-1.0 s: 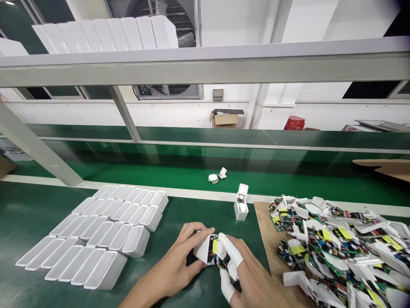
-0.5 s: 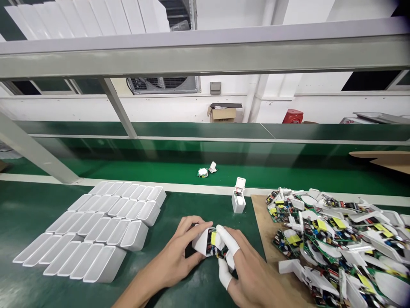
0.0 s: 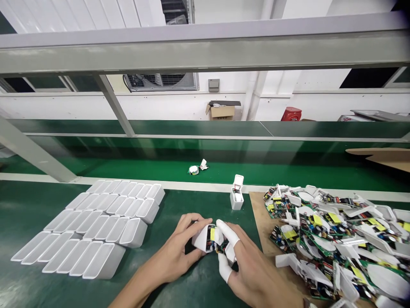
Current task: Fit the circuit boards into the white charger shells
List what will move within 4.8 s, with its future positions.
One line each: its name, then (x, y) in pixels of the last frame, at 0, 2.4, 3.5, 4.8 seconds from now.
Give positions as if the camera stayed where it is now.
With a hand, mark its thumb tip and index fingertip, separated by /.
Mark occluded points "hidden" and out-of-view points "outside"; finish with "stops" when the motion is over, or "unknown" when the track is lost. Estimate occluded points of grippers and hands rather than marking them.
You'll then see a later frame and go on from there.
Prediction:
white charger shell: (202, 239) (213, 255) (209, 252) (194, 249)
circuit board with plug cap: (217, 239) (217, 252) (220, 246) hidden
circuit board with plug cap: (194, 169) (168, 169) (189, 218) (189, 218)
left hand: (199, 246)/(214, 222) (175, 167)/(172, 162) (220, 284)/(217, 222) (198, 258)/(207, 227)
right hand: (231, 254)/(215, 222) (218, 262)/(211, 233) (225, 254)/(220, 237) unknown

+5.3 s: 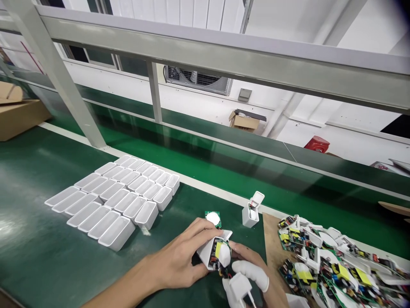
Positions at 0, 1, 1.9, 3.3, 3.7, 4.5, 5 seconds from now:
white charger shell: (208, 252) (210, 253) (215, 259) (219, 249) (217, 246) (220, 248) (217, 242)
circuit board with plug cap: (222, 256) (224, 256) (223, 261) (214, 241) (215, 233) (225, 230) (231, 228)
left hand: (212, 262)/(228, 233) (215, 269)/(231, 234) (219, 292)/(234, 242) (210, 226)/(210, 209) (220, 241)/(222, 220) (225, 259)/(223, 229) (226, 268)/(223, 221)
right hand: (239, 280)/(234, 265) (236, 280)/(236, 266) (242, 284)/(229, 255) (230, 261)/(220, 248) (230, 260)/(220, 245) (236, 248)/(223, 243) (234, 252)/(231, 241)

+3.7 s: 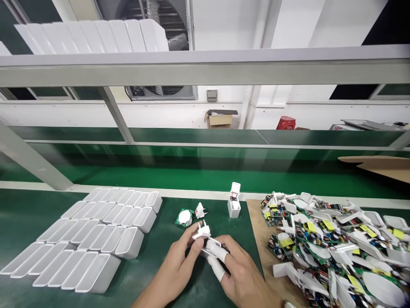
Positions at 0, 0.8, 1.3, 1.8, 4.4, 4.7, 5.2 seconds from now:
white charger shell: (211, 248) (214, 249) (210, 244) (210, 235) (226, 207) stops
circuit board with plug cap: (205, 237) (213, 231) (218, 227) (210, 228) (224, 200) stops
circuit board with plug cap: (185, 217) (185, 217) (185, 217) (185, 217) hidden (225, 268) (217, 240)
white charger shell: (129, 243) (129, 243) (129, 243) (129, 243) (194, 242) (198, 237) (202, 239)
left hand: (203, 243)/(205, 222) (212, 258)/(201, 231) (217, 267)/(201, 224) (216, 241)/(208, 204) (198, 269)/(194, 259) (208, 263)/(202, 218) (202, 255)/(203, 215)
right hand: (217, 257)/(206, 247) (215, 245)/(208, 244) (216, 249)/(215, 239) (221, 250)/(219, 234) unknown

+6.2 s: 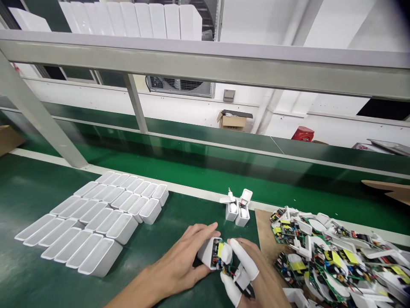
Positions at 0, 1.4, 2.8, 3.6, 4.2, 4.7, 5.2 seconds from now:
circuit board with plug cap: (222, 254) (223, 254) (221, 261) (209, 241) (214, 246) (212, 235) (212, 221)
white charger shell: (208, 252) (210, 253) (216, 258) (216, 250) (219, 249) (217, 246) (220, 253)
left hand: (207, 260)/(218, 224) (212, 262)/(221, 225) (214, 275)/(223, 230) (219, 271)/(203, 209) (212, 273)/(210, 218) (213, 246)/(212, 219) (219, 264)/(215, 227)
right hand: (238, 271)/(233, 242) (238, 269)/(232, 242) (226, 279)/(226, 245) (225, 261)/(212, 252) (232, 264)/(216, 256) (227, 258)/(218, 248) (229, 248)/(216, 244)

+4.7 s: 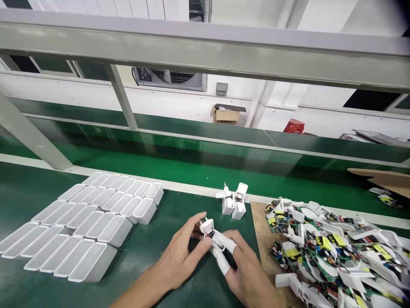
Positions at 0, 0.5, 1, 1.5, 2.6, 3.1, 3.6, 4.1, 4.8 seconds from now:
circuit board with plug cap: (209, 231) (208, 217) (208, 207) (229, 199) stops
white charger shell: (215, 241) (218, 248) (206, 213) (228, 206) stops
white charger shell: (145, 210) (145, 210) (145, 210) (145, 210) (145, 210) (145, 210) (145, 210) (205, 241) (208, 245)
circuit board with plug cap: (387, 198) (387, 198) (387, 198) (387, 198) (357, 194) (231, 250) (231, 259) (231, 242) (222, 248)
left hand: (210, 242)/(208, 215) (216, 259)/(211, 224) (207, 222)/(201, 193) (190, 212)/(191, 191) unknown
right hand: (225, 252)/(215, 243) (226, 243)/(214, 239) (217, 270)/(206, 253) unknown

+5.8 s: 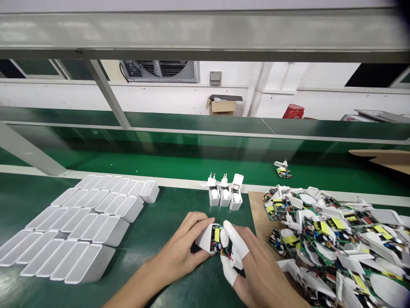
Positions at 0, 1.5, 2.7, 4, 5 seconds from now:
white charger shell: (205, 238) (205, 239) (206, 240) (212, 246) (205, 242)
circuit board with plug cap: (219, 239) (218, 240) (220, 241) (217, 247) (197, 239)
left hand: (207, 245)/(217, 220) (211, 248)/(216, 224) (211, 250)/(216, 225) (213, 264)/(221, 231) (182, 223)/(187, 205)
right hand: (236, 255)/(224, 224) (235, 254)/(225, 225) (241, 255)/(225, 228) (232, 256)/(225, 226) (216, 251)/(196, 242)

